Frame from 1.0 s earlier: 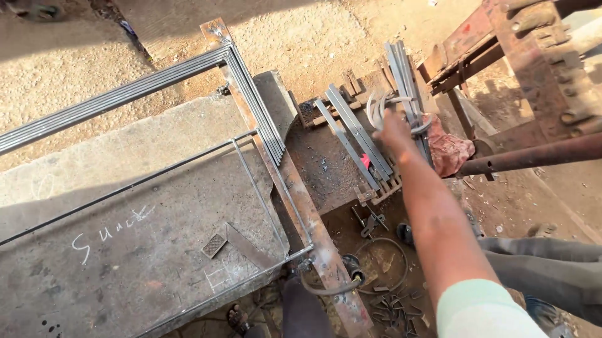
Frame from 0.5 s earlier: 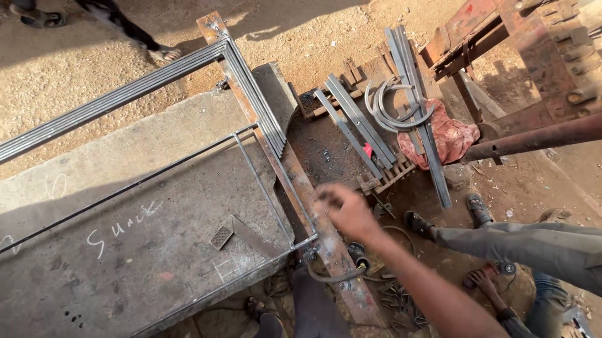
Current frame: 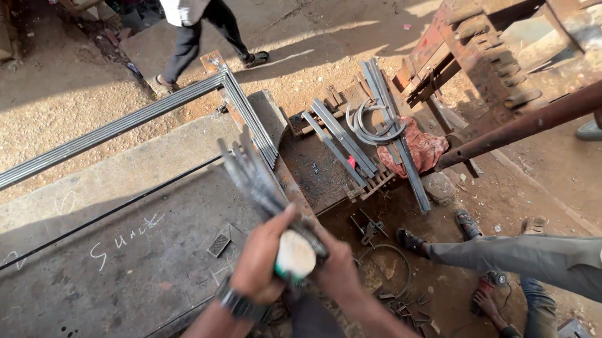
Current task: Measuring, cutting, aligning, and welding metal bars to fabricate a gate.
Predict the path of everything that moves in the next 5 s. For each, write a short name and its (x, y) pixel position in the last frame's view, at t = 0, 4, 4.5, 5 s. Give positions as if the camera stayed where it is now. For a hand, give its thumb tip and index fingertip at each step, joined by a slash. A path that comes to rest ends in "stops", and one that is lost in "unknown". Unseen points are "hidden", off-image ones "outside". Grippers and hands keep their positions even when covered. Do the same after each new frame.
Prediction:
bundle of dark flat metal bars: (262, 188) (3, 273) (3, 273) hidden
right hand: (293, 263)/(302, 222) outside outside outside

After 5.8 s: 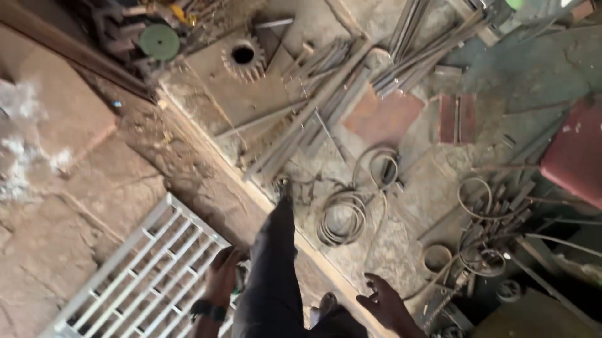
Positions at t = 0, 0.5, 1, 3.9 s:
left hand: (235, 251)/(240, 249) (280, 146)/(276, 150) (312, 105)/(306, 105) (271, 83)/(271, 89)
right hand: (360, 296)/(367, 271) (372, 202)/(379, 206) (329, 116)/(333, 118) (308, 74)/(322, 83)

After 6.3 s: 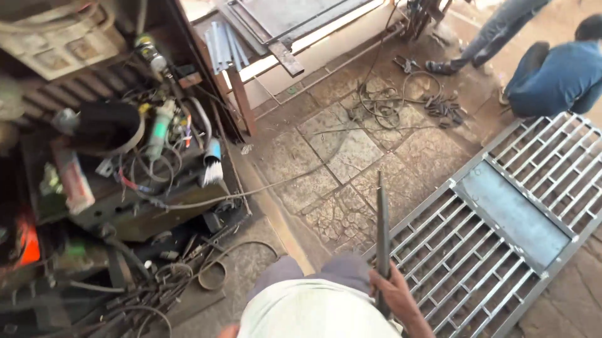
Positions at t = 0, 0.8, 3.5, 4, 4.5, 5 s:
tape measure: hidden hidden hidden (351, 17) outside outside
bundle of short square metal rods: (383, 239) (406, 122) (303, 8) stops
single square metal rod: hidden hidden (347, 24) (391, 31) outside outside
left hand: (244, 322)/(247, 329) (299, 169)/(293, 175) unknown
right hand: (370, 271)/(370, 264) (406, 136)/(412, 137) (368, 31)/(367, 36) (424, 30)/(419, 35) outside outside

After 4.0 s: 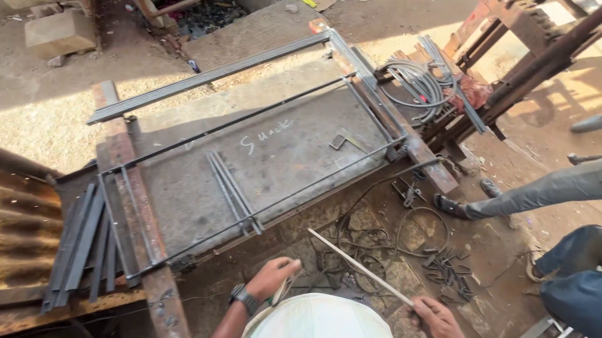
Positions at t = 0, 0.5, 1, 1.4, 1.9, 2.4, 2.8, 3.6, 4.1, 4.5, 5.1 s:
tape measure: (280, 290) (390, 230) (406, 207) (401, 177) (382, 139) (403, 164) (475, 220) (438, 107) (434, 111) (434, 110) (410, 130)
single square metal rod: (365, 270) (382, 206) (394, 173) (336, 127) (329, 135) (327, 130) stops
left hand: (298, 265)/(297, 273) (385, 201)/(396, 209) (402, 172)/(406, 169) (338, 120)/(334, 120) (331, 129)/(329, 129) (330, 125)/(327, 124) stops
right hand: (417, 304)/(408, 304) (433, 273)/(415, 253) (412, 206)/(400, 202) (409, 173)/(403, 166) (379, 143)/(383, 132) (404, 170)/(400, 157) (474, 221)/(464, 209) (430, 121)/(427, 116) (427, 123)/(424, 117) (426, 123)/(423, 117) (401, 132)/(406, 128)

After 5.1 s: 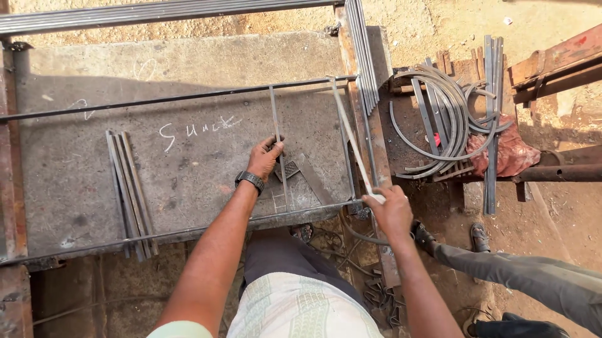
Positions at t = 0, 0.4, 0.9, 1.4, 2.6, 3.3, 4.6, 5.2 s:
tape measure: (377, 199) (369, 233) (370, 256) (371, 261) (434, 183) (436, 182) (413, 65) (408, 61)
right hand: (364, 199)/(375, 192) (355, 233)/(364, 226) (357, 252)/(365, 245) (360, 257)/(367, 250) (430, 193)/(419, 186) (427, 192)/(419, 185) (402, 81)/(404, 76) (396, 81)/(396, 74)

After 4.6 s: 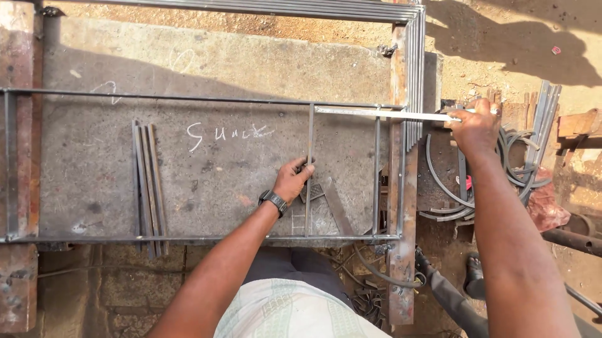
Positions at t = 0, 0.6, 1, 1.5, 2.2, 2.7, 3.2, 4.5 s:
tape measure: (468, 115) (464, 109) (465, 109) (451, 157) hidden hidden (427, 179) (427, 179)
single square metal rod: (309, 169) (307, 168) (307, 168) (307, 167) (313, 170) (314, 157) (316, 170) (314, 160)
right hand: (448, 122)/(452, 117) (442, 120)/(444, 113) (440, 122)/(443, 114) (440, 157)/(448, 147) (399, 125)/(401, 126) (318, 99)/(319, 104) (317, 100)/(317, 103) (314, 231)/(322, 216)

